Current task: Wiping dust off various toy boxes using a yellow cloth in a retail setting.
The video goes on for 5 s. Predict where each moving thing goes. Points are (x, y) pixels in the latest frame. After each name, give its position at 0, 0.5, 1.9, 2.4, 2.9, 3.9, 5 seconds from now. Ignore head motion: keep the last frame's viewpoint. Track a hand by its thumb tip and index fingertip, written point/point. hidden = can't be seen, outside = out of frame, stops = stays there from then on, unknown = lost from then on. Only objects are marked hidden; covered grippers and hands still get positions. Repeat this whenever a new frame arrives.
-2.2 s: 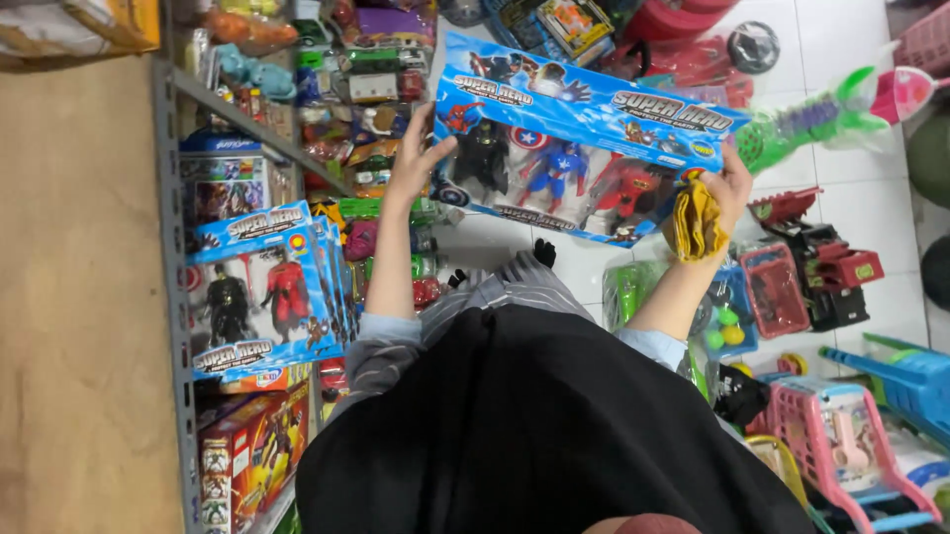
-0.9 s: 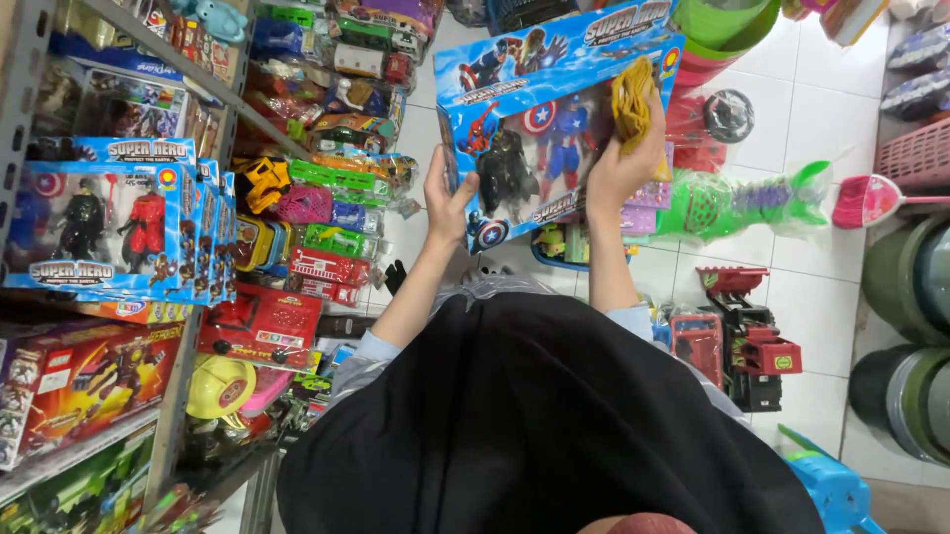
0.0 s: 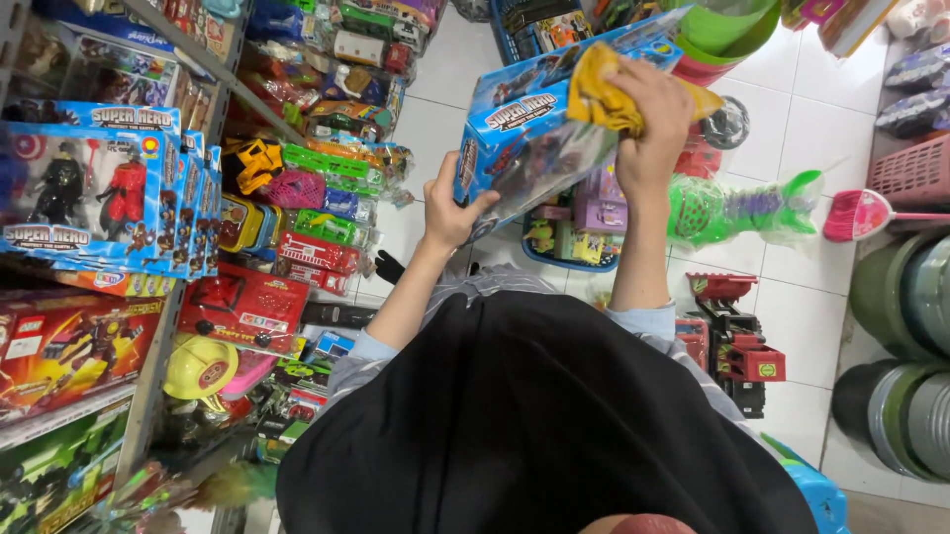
blue Super Hero action figure box: (561, 122) (557, 125) (551, 144) (545, 143) (537, 160) (545, 150) (547, 128)
yellow cloth: (616, 92) (562, 141) (563, 166) (553, 170) (633, 108) (685, 103) (549, 155)
left hand: (503, 191)/(475, 159) (501, 203)/(482, 169) (481, 222)/(466, 186) (470, 217)/(452, 182) (467, 227)/(446, 192) (456, 225)/(432, 189) (488, 190)/(475, 155)
right hand: (633, 118)/(615, 78) (535, 153)/(549, 130) (528, 183)/(560, 164) (527, 194)/(544, 167) (630, 114)/(656, 92) (681, 92)/(701, 81) (526, 169)/(542, 143)

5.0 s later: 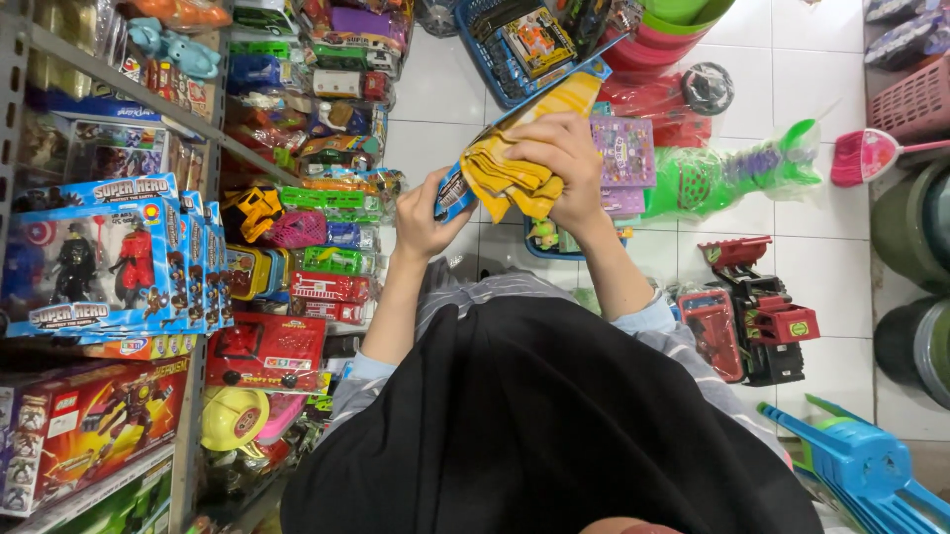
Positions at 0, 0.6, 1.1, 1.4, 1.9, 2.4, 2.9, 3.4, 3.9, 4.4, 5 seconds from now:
blue Super Hero action figure box: (520, 131) (493, 110) (456, 82) (420, 57) (372, 76) (347, 75) (355, 67) (379, 38) (379, 33) (409, 30) (412, 37)
yellow cloth: (522, 157) (581, 79) (544, 63) (358, 113) (258, 116) (258, 127) (321, 149) (365, 137) (489, 70) (385, 96) (349, 97)
left hand: (474, 201)/(455, 170) (399, 188)/(375, 151) (368, 145)/(348, 107) (328, 127)/(312, 77) (262, 138)/(248, 85) (239, 93)/(239, 61) (234, 50)/(242, 32) (248, 47)/(238, 30) (252, 59)/(249, 31) (288, 70)/(287, 47) (322, 94)/(307, 74)
right hand: (504, 175)/(513, 147) (553, 92)/(572, 71) (549, 97)/(570, 51) (334, 131)/(328, 94) (234, 131)/(207, 102) (233, 152)/(204, 140) (302, 175)/(274, 170) (332, 160)/(301, 143) (484, 77)/(463, 43) (362, 102)/(346, 69) (334, 113)/(302, 68)

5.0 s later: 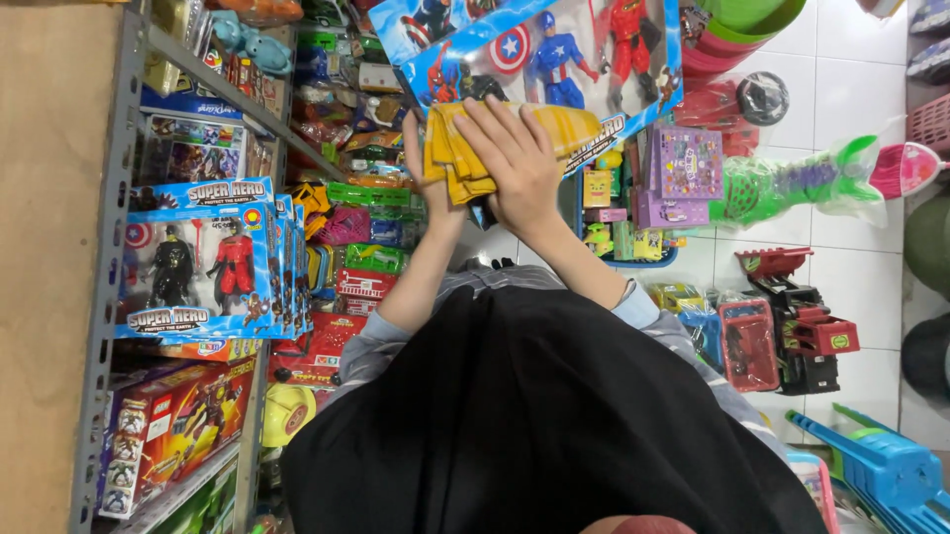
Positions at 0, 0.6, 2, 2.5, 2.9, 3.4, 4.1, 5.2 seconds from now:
blue Super Hero action figure box: (537, 77) (518, 84) (467, 74) (509, 86) (510, 65) (498, 59) (458, 50) (463, 44)
yellow cloth: (497, 145) (484, 120) (624, 38) (598, 46) (467, 114) (472, 141) (596, 71) (644, 38)
left hand: (442, 129)/(426, 107) (417, 135)/(400, 107) (366, 152)/(333, 100) (424, 142)/(397, 92) (394, 119)/(397, 76) (386, 93)/(349, 52) (330, 76)/(300, 40) (348, 103)/(329, 87)
right hand: (477, 158)/(459, 117) (481, 134)/(446, 84) (597, 56)/outside (584, 65)/outside (443, 135)/(415, 104) (448, 170)/(408, 165) (596, 94)/(578, 58) (623, 45)/(654, 0)

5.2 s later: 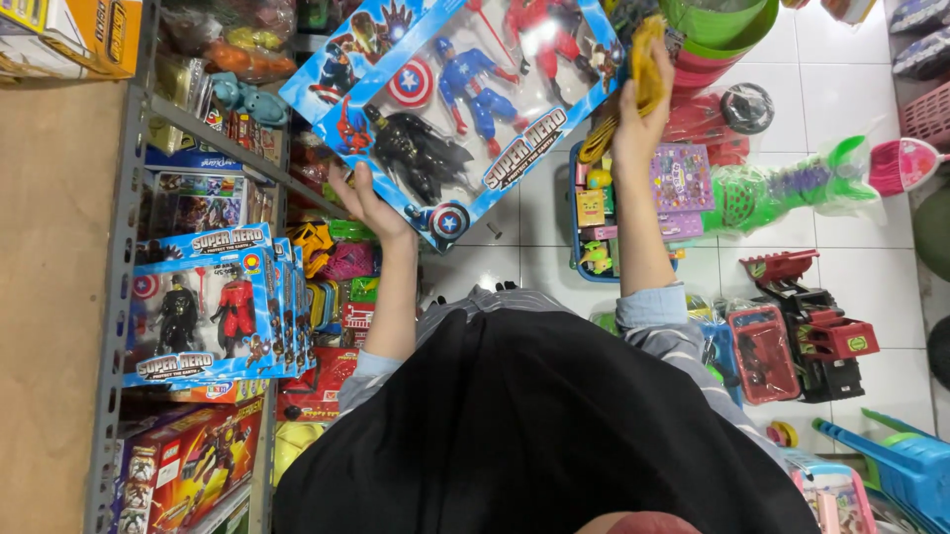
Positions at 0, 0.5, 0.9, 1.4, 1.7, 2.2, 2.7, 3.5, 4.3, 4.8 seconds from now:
blue Super Hero action figure box: (463, 98) (488, 94) (494, 83) (505, 87) (498, 96) (493, 83) (484, 103) (493, 143) (474, 108) (484, 100)
yellow cloth: (638, 77) (675, 86) (552, 150) (597, 111) (622, 62) (552, 168) (649, 61) (619, 39) (648, 94) (593, 139)
left hand: (359, 166)/(337, 150) (417, 174)/(416, 145) (436, 162)/(441, 150) (442, 172)/(450, 156) (438, 177)/(448, 157) (440, 171)/(447, 154) (412, 201)/(420, 176) (396, 212)/(403, 200) (382, 186)/(380, 181) (457, 158)/(419, 88)
right hand: (618, 84)/(644, 43) (671, 74)/(711, 49) (537, 157)/(540, 140) (570, 117)/(576, 103) (615, 75)/(632, 35) (517, 191)/(515, 192) (656, 66)/(667, 45) (606, 47)/(611, 22) (636, 98)/(641, 70) (585, 153)/(578, 121)

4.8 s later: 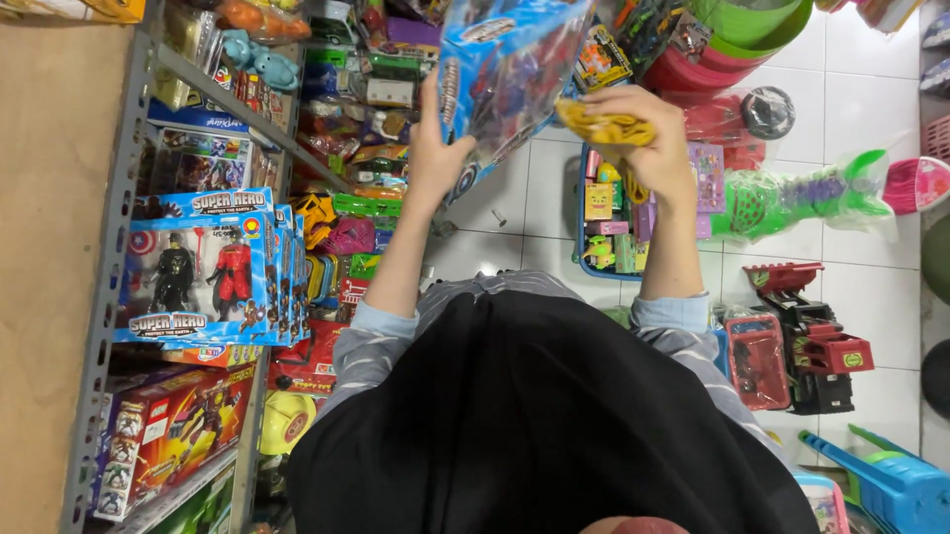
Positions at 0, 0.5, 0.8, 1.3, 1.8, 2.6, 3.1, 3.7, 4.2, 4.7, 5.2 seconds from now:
blue Super Hero action figure box: (502, 82) (530, 129) (527, 123) (520, 116) (508, 104) (521, 117) (498, 114) (478, 68) (538, 103) (511, 107) (526, 75)
yellow cloth: (609, 131) (591, 142) (571, 150) (580, 135) (553, 131) (560, 149) (676, 62) (559, 193) (612, 170) (663, 148) (466, 140)
left hand: (469, 139)/(437, 63) (512, 159)/(523, 95) (488, 159)/(488, 92) (495, 148)/(458, 122) (495, 151)/(477, 133) (509, 166)/(487, 141) (506, 176)/(494, 155) (529, 172)/(537, 176) (390, 100)/(363, 59) (408, 131)/(405, 96) (450, 161)/(434, 128)
right hand: (599, 145)/(595, 111) (576, 156)/(538, 153) (585, 148)/(547, 135) (582, 141)/(563, 119) (523, 151)/(505, 127) (529, 169)/(519, 151) (662, 78)/(680, 32) (572, 104)/(567, 97) (626, 157)/(634, 110) (685, 114)/(706, 109) (430, 161)/(420, 153)

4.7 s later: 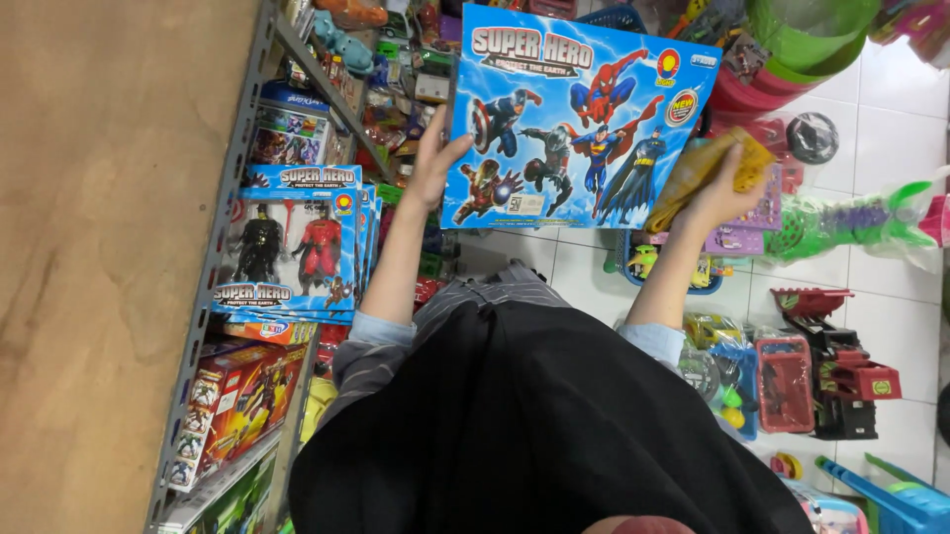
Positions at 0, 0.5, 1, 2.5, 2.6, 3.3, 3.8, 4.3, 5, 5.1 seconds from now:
blue Super Hero action figure box: (573, 125) (593, 95) (580, 101) (563, 111) (568, 111) (572, 117) (660, 101) (748, 109) (702, 99) (702, 98)
yellow cloth: (712, 178) (543, 154) (575, 125) (611, 114) (647, 92) (715, 119) (726, 152) (758, 129) (721, 181) (718, 182)
left hand: (470, 138)/(468, 103) (506, 172)/(493, 138) (501, 195)/(482, 161) (481, 202)/(458, 170) (484, 203)/(461, 169) (506, 199)/(468, 152) (594, 178)/(553, 135) (638, 182)/(601, 144) (569, 194)/(580, 195) (577, 185)/(594, 184)
right hand: (739, 147)/(759, 144) (501, 171)/(497, 162) (559, 142)/(569, 94) (586, 133)/(579, 99) (630, 105)/(633, 58) (699, 135)/(705, 84) (704, 156)/(694, 130) (686, 152)/(685, 126) (657, 239)/(646, 211) (663, 241)/(643, 211)

